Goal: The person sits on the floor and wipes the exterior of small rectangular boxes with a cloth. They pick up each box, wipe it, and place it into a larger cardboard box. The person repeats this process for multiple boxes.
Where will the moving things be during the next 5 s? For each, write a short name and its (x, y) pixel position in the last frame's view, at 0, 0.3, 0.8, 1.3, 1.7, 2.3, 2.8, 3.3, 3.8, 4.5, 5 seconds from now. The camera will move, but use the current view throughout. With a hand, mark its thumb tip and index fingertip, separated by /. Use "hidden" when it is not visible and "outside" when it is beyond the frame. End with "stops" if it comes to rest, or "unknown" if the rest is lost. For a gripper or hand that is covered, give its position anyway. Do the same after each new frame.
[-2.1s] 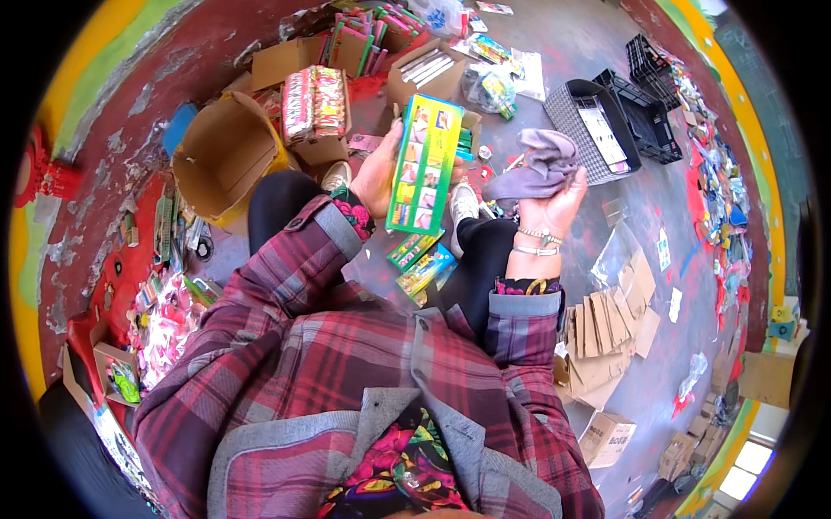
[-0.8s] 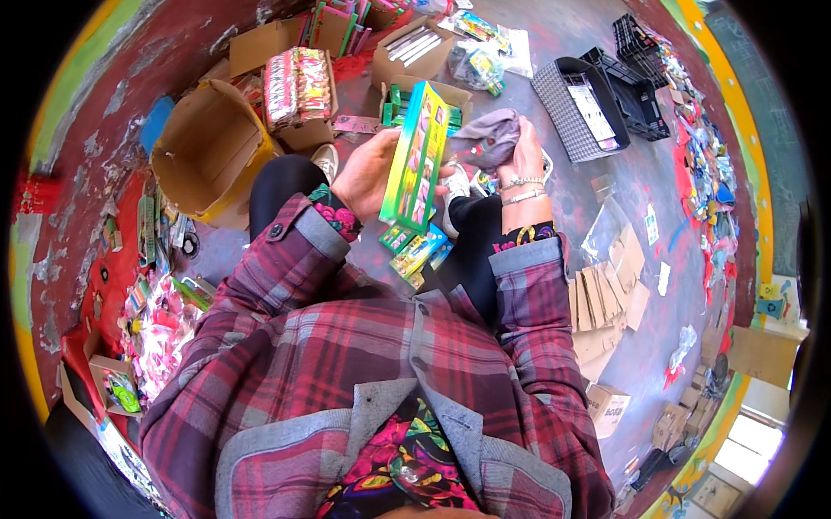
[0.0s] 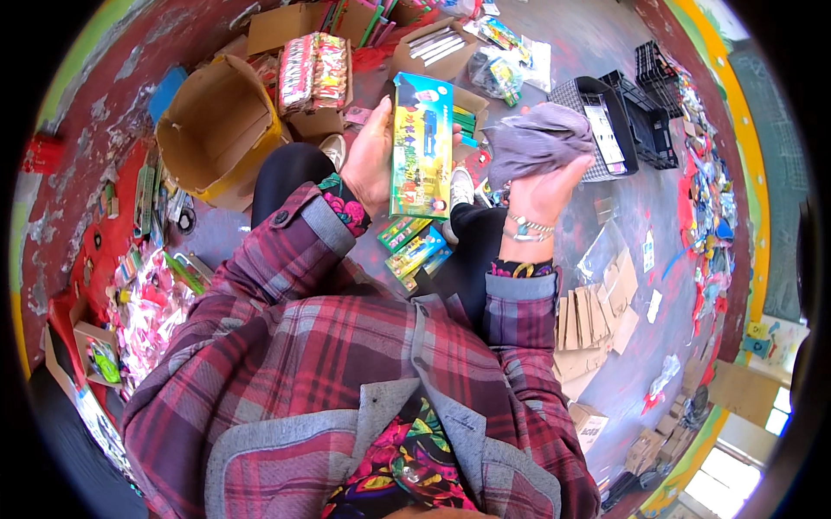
light purple cloth: (539, 143) (385, 190) (454, 122) (421, 120) (396, 120) (361, 122) (356, 95) (357, 95) (360, 94) (358, 111) (364, 109)
green, yellow and blue small box: (422, 145) (417, 131) (413, 198) (405, 165) (404, 158) (434, 71) (428, 89) (424, 107) (424, 109) (432, 105) (432, 105)
left hand: (390, 98)/(446, 110) (399, 108)/(445, 123) (425, 135)/(457, 159) (394, 118)/(436, 128) (386, 124)/(417, 133) (331, 106)/(361, 100) (307, 93)/(337, 83) (305, 92)/(339, 84) (311, 91)/(343, 85) (316, 99)/(345, 94) (320, 98)/(350, 94)
right hand: (593, 158)/(553, 110) (395, 215)/(377, 189) (462, 127)/(465, 107) (436, 171)/(432, 149) (439, 167)/(418, 145) (460, 95)/(458, 89) (451, 117)/(449, 106) (450, 131)/(436, 119) (448, 129)/(437, 118) (426, 242)/(432, 239) (418, 255)/(424, 260)

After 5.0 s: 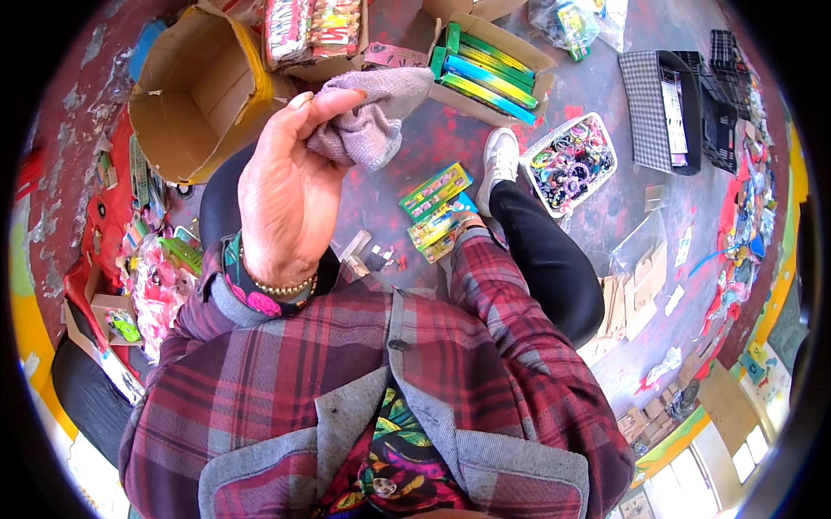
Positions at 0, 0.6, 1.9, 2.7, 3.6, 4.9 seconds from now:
light purple cloth: (369, 117) (397, 143) (563, 162) (536, 268) (561, 113) (414, 278)
green, yellow and blue small box: (441, 222) (450, 226) (411, 257) (392, 260) (419, 293) (435, 259)
left hand: (287, 104)/(343, 89) (387, 106)/(421, 121) (380, 101)/(478, 122) (371, 102)/(464, 134) (423, 135)/(489, 177) (425, 139)/(490, 165)
right hand: (446, 216)/(452, 221) (504, 155)/(489, 130) (610, 166)/(579, 135) (533, 293)/(585, 252) (578, 108)/(586, 84) (418, 320)/(380, 297)

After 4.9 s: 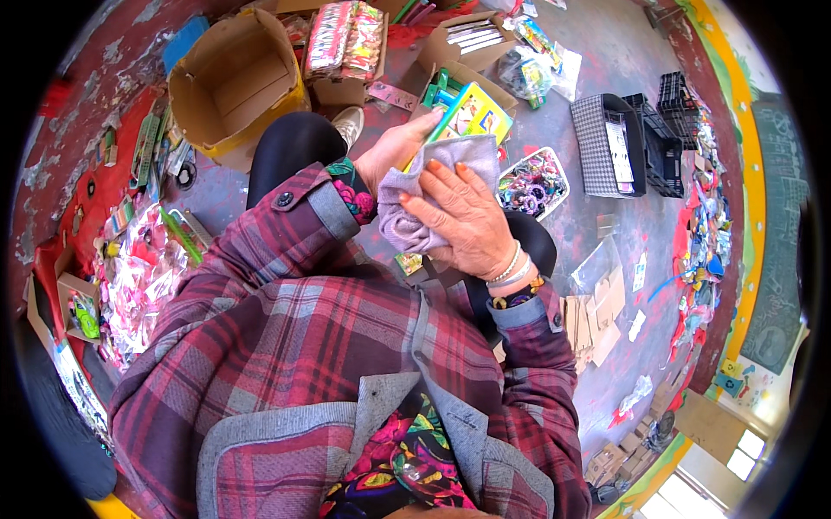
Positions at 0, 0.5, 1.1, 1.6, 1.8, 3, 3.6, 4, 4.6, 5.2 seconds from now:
light purple cloth: (428, 192) (534, 112) (471, 94) (400, 81) (387, 73) (404, 77) (408, 83) (398, 89) (393, 86) (439, 124)
green, yellow and blue small box: (457, 140) (482, 147) (494, 96) (524, 65) (484, 51) (455, 73) (458, 78) (471, 76) (471, 76) hidden
green, yellow and blue small box: (416, 206) (416, 206) (416, 206) (416, 206) (416, 206) (416, 206) (416, 206) (416, 206) (419, 194) (427, 131)
left hand: (438, 109)/(476, 132) (442, 113)/(483, 136) (427, 106)/(459, 121) (349, 65)/(377, 59) (328, 62)/(357, 53) (346, 63)/(379, 59) (354, 64)/(387, 61) (343, 71)/(375, 68) (352, 71)/(376, 67) (429, 103)/(456, 118)
right hand: (424, 243)/(405, 197) (534, 115)/(538, 114) (480, 141)/(466, 120) (528, 85)/(529, 76) (495, 87)/(498, 78) (468, 107)/(460, 99) (467, 106)/(465, 102) (408, 206)/(416, 222) (408, 195)/(417, 205) (438, 141)/(454, 123)

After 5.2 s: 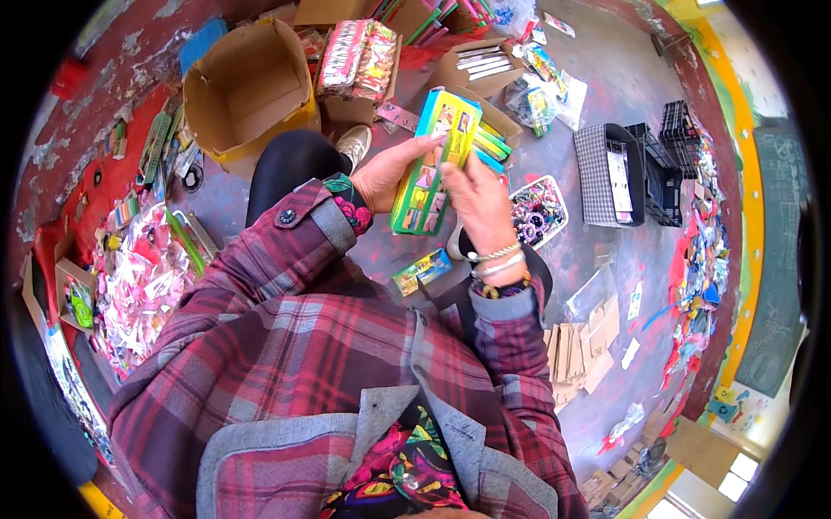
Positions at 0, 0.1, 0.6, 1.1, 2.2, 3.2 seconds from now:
light purple cloth: (446, 152) (453, 159) (489, 199) (546, 207) (527, 155) (454, 210)
green, yellow and blue small box: (435, 162) (442, 174) (454, 173) (446, 166) (464, 200) (452, 169)
left hand: (437, 131)/(463, 147) (436, 140)/(468, 150) (425, 112)/(481, 132) (422, 110)/(473, 135) (454, 143)/(493, 179) (433, 118)/(485, 146)
right hand: (444, 169)/(460, 151) (497, 177)/(495, 165) (515, 193)/(499, 187) (597, 227)/(578, 186) (545, 139)/(538, 134) (436, 255)/(436, 216)

